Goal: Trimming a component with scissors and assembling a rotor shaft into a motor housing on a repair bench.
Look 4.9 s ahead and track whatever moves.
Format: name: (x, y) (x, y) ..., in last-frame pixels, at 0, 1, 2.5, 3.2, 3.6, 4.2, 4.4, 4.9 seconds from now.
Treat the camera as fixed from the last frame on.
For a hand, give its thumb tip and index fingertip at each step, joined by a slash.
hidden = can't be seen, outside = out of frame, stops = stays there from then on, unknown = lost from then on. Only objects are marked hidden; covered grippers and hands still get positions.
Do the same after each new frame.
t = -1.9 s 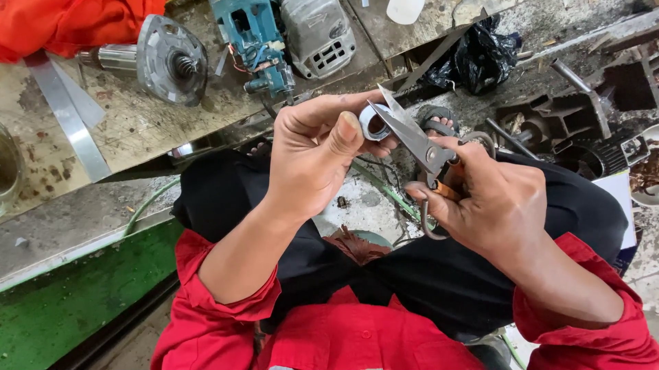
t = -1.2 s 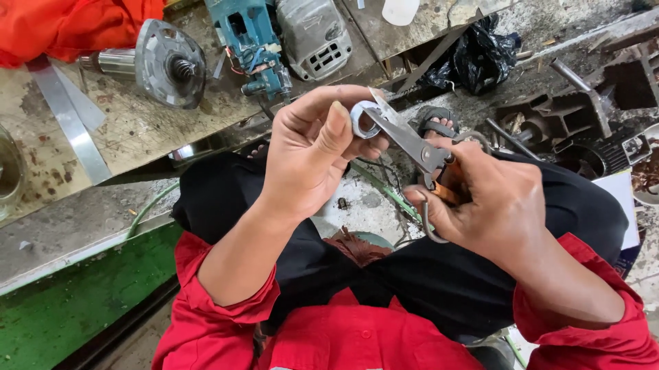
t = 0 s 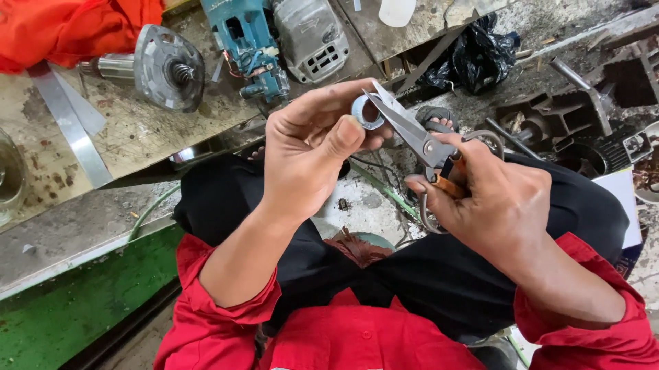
small metal ring with pale blue wrap: (369, 111) (372, 124) (378, 118) (363, 117) (374, 104) (375, 110) (374, 112) (367, 117)
left hand: (358, 132)/(366, 89) (356, 141)/(364, 102) (358, 130)/(377, 97) (340, 118)/(364, 99) (351, 108)/(374, 84) (360, 123)/(372, 89) (359, 127)/(372, 92) (349, 125)/(370, 100)

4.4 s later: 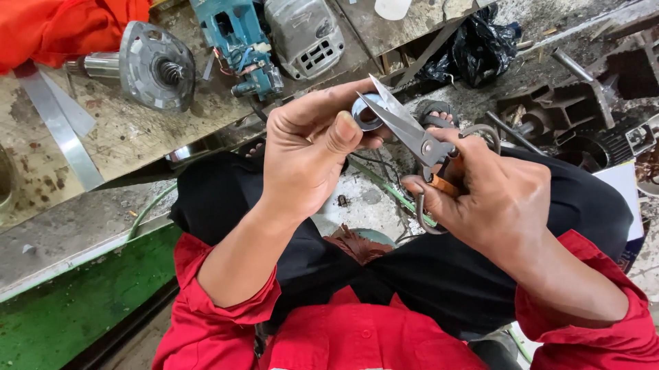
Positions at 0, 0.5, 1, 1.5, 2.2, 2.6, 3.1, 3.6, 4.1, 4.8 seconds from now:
small metal ring with pale blue wrap: (369, 112) (362, 117) (372, 118) (369, 125) (369, 115) (377, 129) (375, 118) (376, 116) (369, 122) (376, 118)
left hand: (353, 128)/(366, 90) (343, 126)/(364, 100) (350, 125)/(373, 100) (350, 129)/(373, 106) (363, 143)/(359, 90) (364, 149)/(358, 112) (362, 137)/(372, 96) (364, 138)/(358, 101) (358, 143)/(359, 102) (364, 136)/(366, 92)
right hand: (407, 177)/(435, 130) (408, 180)/(438, 134) (409, 181)/(433, 130) (407, 187)/(433, 134) (412, 180)/(440, 130) (408, 185)/(437, 132) (420, 185)/(416, 157) (407, 182)/(431, 132) (405, 187)/(434, 136) (408, 183)/(433, 129)

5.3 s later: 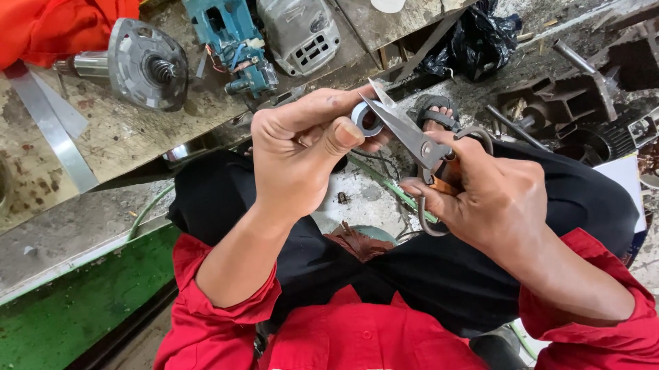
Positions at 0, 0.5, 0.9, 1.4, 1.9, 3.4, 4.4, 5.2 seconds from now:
scissors with orange-trimmed handles: (429, 152) (433, 145) (432, 147) (430, 154) (430, 157) (458, 149) (475, 116) (437, 146)
small metal ring with pale blue wrap: (368, 118) (370, 109) (372, 114) (369, 123) (372, 126) (377, 127) (395, 108) (388, 122)
left hand: (357, 136)/(362, 93) (357, 124)/(365, 87) (355, 124)/(362, 101) (350, 131)/(358, 109) (353, 131)/(363, 111) (359, 123)/(389, 112) (380, 130)/(391, 88) (373, 145)/(372, 108)
right hand: (405, 180)/(434, 130) (409, 171)/(438, 124) (407, 172)/(437, 124) (405, 181)/(438, 128) (406, 179)/(438, 130) (424, 169)/(440, 136) (432, 168)/(454, 120) (408, 181)/(440, 123)

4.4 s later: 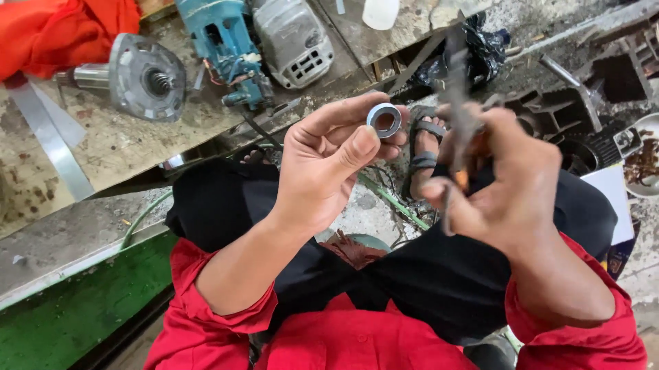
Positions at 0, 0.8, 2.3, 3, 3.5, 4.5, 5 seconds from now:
scissors with orange-trimmed handles: (460, 128) (426, 157) (430, 168) (429, 173) (435, 165) stops
small metal ring with pale blue wrap: (384, 120) (377, 134) (370, 147) (370, 150) (375, 140) stops
left hand: (370, 142)/(381, 101) (364, 156)/(362, 121) (358, 154)/(361, 134) (355, 151)/(362, 140) (363, 148)/(375, 104) (365, 160)/(370, 126) (365, 161)/(371, 130)
right hand: (420, 178)/(442, 131) (399, 190)/(429, 134) (403, 196)/(432, 143) (408, 198)/(432, 152) (407, 187)/(435, 136) (408, 192)/(436, 145) (407, 195)/(434, 139)

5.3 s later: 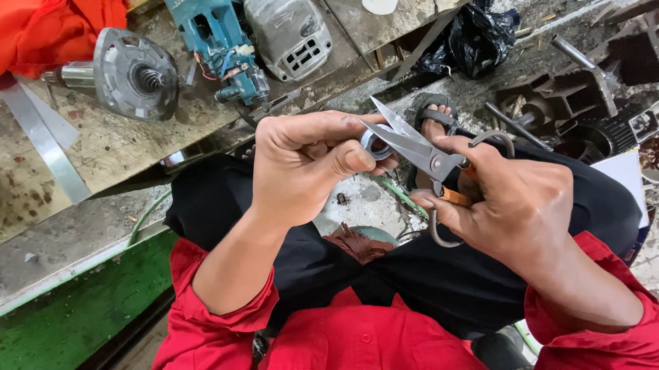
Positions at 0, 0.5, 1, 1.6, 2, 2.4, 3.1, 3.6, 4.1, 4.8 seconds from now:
left hand: (361, 158)/(367, 127) (362, 154)/(371, 104) (364, 156)/(372, 122) (356, 151)/(366, 129) (358, 156)/(369, 131) (354, 146)/(366, 117) (366, 152)/(374, 116) (368, 157)/(378, 116) (368, 156)/(374, 118) (358, 159)/(379, 118)
right hand: (413, 189)/(441, 136) (411, 188)/(439, 131) (410, 192)/(439, 138) (410, 193)/(440, 143) (411, 197)/(441, 144) (410, 190)/(439, 130) (412, 191)/(439, 130) (409, 189)/(436, 127) (409, 192)/(438, 134) (423, 202)/(444, 137)

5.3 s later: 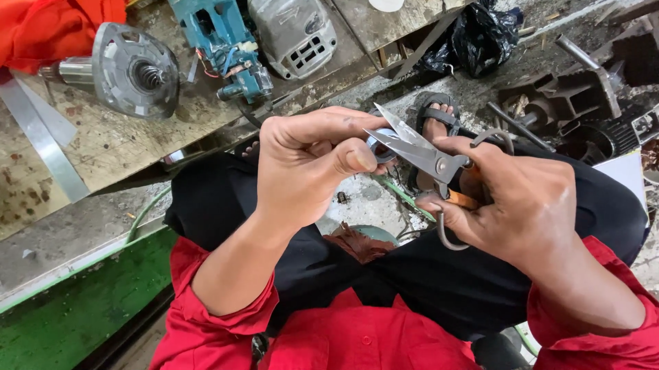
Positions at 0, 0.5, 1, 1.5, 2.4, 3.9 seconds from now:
scissors with orange-trimmed handles: (444, 168) (439, 170) (464, 151) (438, 162) (457, 143) (498, 105)
small metal ring with pale blue wrap: (383, 145) (375, 145) (373, 142) (378, 143) (376, 135) (436, 156)
left hand: (369, 157)/(373, 133) (358, 153)/(367, 134) (357, 155)/(376, 121) (358, 152)/(375, 124) (361, 154)/(377, 111) (434, 184)/(435, 169)
right hand: (416, 202)/(441, 142) (413, 196)/(443, 146) (434, 185)/(445, 140) (410, 194)/(438, 131) (433, 191)/(435, 139) (444, 162)/(428, 149)

